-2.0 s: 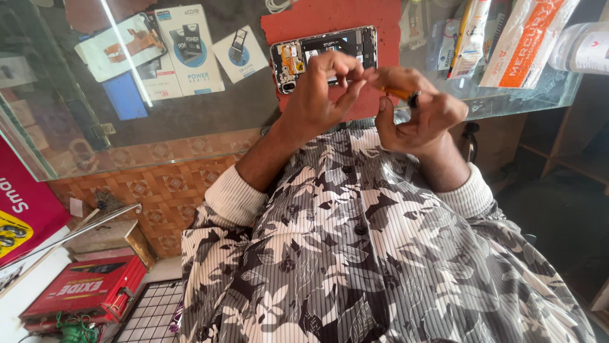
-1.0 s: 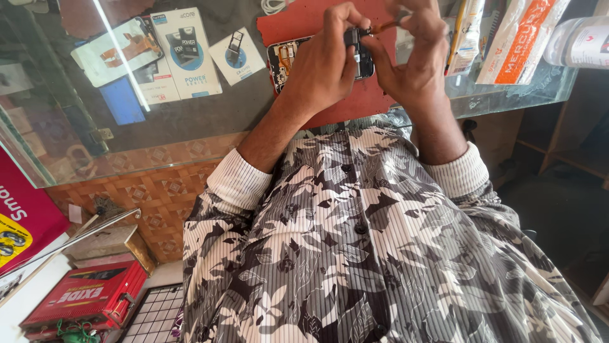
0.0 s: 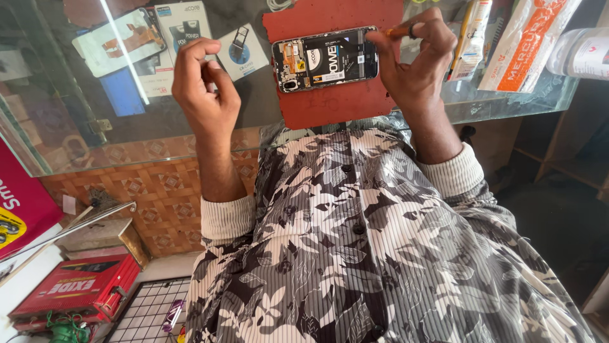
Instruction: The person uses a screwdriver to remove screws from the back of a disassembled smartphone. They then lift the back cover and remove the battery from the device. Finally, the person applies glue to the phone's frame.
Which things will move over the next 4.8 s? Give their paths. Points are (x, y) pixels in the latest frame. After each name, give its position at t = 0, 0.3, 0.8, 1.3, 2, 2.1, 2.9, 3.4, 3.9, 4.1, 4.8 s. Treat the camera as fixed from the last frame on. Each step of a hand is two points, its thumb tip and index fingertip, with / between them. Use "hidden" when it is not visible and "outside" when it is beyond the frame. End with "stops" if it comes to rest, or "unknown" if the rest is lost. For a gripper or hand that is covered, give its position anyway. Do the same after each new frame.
opened smartphone with exposed battery: (325, 59) (326, 60) (330, 61) (351, 58) (350, 57) (351, 57) (347, 57) (347, 55) (341, 56) (339, 54) (344, 60)
yellow precision screwdriver: (400, 32) (400, 28) (403, 28) (420, 21) (419, 21) (419, 21) (420, 18) (440, 34) (407, 63) (416, 51) hidden
left hand: (210, 61)/(215, 51) (217, 70)/(216, 60) (266, 81)/(263, 78) (302, 106)/(299, 81) (306, 97)/(302, 74) (311, 100)/(303, 75) (209, 74)/(212, 67) (285, 82)/(257, 44) (304, 58)/(277, 19) (322, 91)/(290, 22) (321, 96)/(311, 39)
right hand: (371, 36)/(419, 23) (376, 36)/(418, 24) (380, 29)/(421, 20) (402, 20)/(439, 12) (402, 22)/(438, 13) (401, 21)/(437, 12) (408, 22)/(445, 9) (436, 40)/(433, 40) (395, 71)/(405, 61) (411, 66)/(417, 47) outside

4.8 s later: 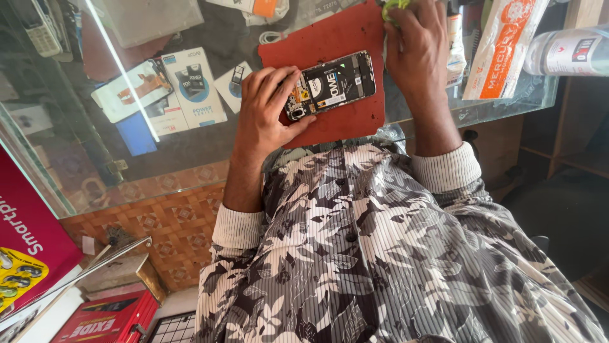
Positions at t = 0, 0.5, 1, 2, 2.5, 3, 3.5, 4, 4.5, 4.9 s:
opened smartphone with exposed battery: (328, 87) (327, 87) (327, 89) (304, 101) (303, 103) (307, 111) (306, 112) (304, 119) (308, 114) (308, 115)
left hand: (313, 120)/(296, 73) (314, 121)/(291, 67) (311, 111)/(290, 68) (291, 89)/(275, 65) (288, 82)/(274, 70) (237, 107)/(284, 74) (215, 115)/(287, 70) (212, 123)/(292, 80) (290, 101)/(290, 80) (297, 91)/(292, 96)

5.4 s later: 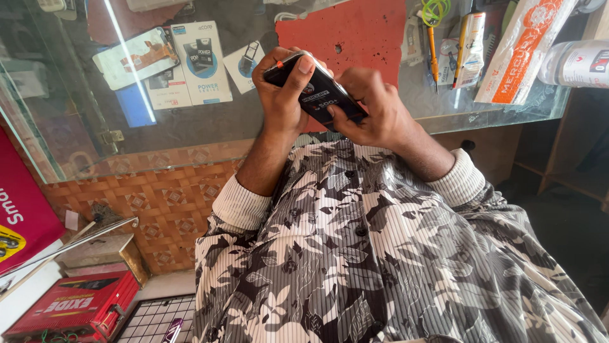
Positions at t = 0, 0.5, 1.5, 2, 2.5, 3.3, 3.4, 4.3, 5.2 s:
right hand: (334, 106)/(346, 77) (334, 107)/(347, 73) (334, 109)/(343, 69) (333, 108)/(342, 65) (335, 107)/(351, 72) (335, 106)/(349, 71) (336, 106)/(353, 72) (334, 107)/(350, 75) (336, 106)/(346, 68)

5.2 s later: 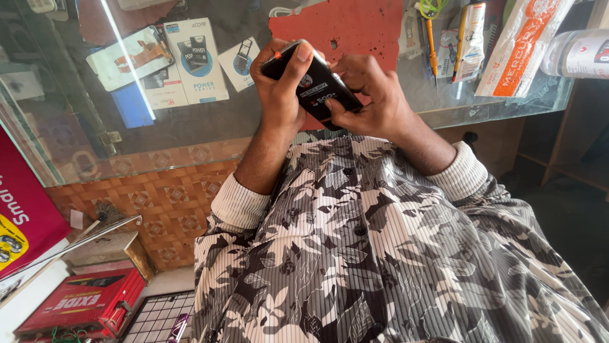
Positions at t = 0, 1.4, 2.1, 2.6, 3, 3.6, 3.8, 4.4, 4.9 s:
opened smartphone with exposed battery: (313, 85) (328, 94) (335, 103) (353, 70) (353, 77) (355, 84) (352, 86) (355, 103) (360, 113)
left hand: (306, 50)/(303, 56) (330, 60)/(323, 63) (341, 80)/(333, 76) (323, 99)/(314, 33) (335, 109)/(317, 45) (345, 127)/(316, 71) (344, 129)/(313, 77) (333, 142)/(310, 103) (335, 153)/(312, 122)
right hand: (332, 103)/(342, 64) (362, 66)/(307, 89) (364, 80)/(313, 93) (349, 100)/(374, 52) (352, 100)/(384, 55) (348, 101)/(385, 63) (349, 102)/(383, 64) (349, 105)/(386, 79) (354, 115)/(392, 92)

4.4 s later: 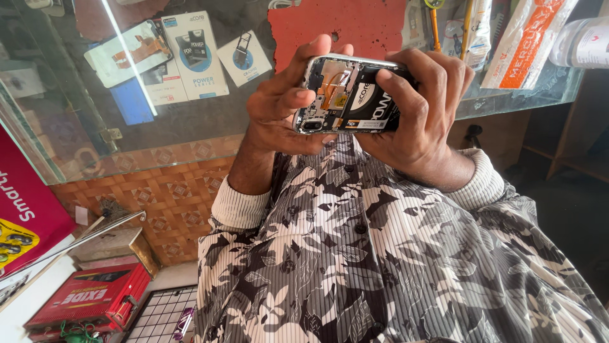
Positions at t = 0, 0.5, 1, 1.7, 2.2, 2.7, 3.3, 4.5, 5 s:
opened smartphone with exposed battery: (356, 97) (361, 108) (360, 102) (357, 93) (357, 98) (355, 108) (342, 71) (301, 65) (291, 58)
left hand: (333, 138)/(309, 98) (335, 148)/(311, 118) (340, 147)/(310, 100) (339, 140)/(302, 82) (336, 145)/(303, 93) (330, 155)/(297, 117) (342, 121)/(287, 17) (259, 39)/(311, 13) (243, 45)/(292, 13)
right hand: (350, 99)/(387, 72) (355, 110)/(393, 86) (346, 108)/(390, 71) (349, 111)/(384, 61) (344, 113)/(385, 68) (339, 118)/(387, 79) (342, 118)/(378, 52) (371, 56)/(378, 47) unknown

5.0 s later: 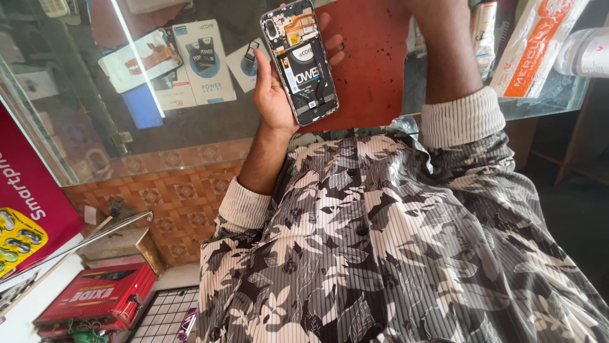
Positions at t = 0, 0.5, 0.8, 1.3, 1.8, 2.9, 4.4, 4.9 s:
opened smartphone with exposed battery: (300, 63) (302, 60) (301, 61) (309, 68) (311, 67) (325, 66) stops
white phone back cover with colorful sticker: hidden hidden (327, 36) (326, 55) (326, 56) (335, 61) stops
left hand: (254, 51)/(302, 20) (262, 50)/(305, 16) (263, 52)/(308, 38) (288, 61)/(303, 18) (301, 65)/(296, 19) (317, 62)/(300, 14) (329, 76)/(303, 18) (328, 78)/(303, 19)

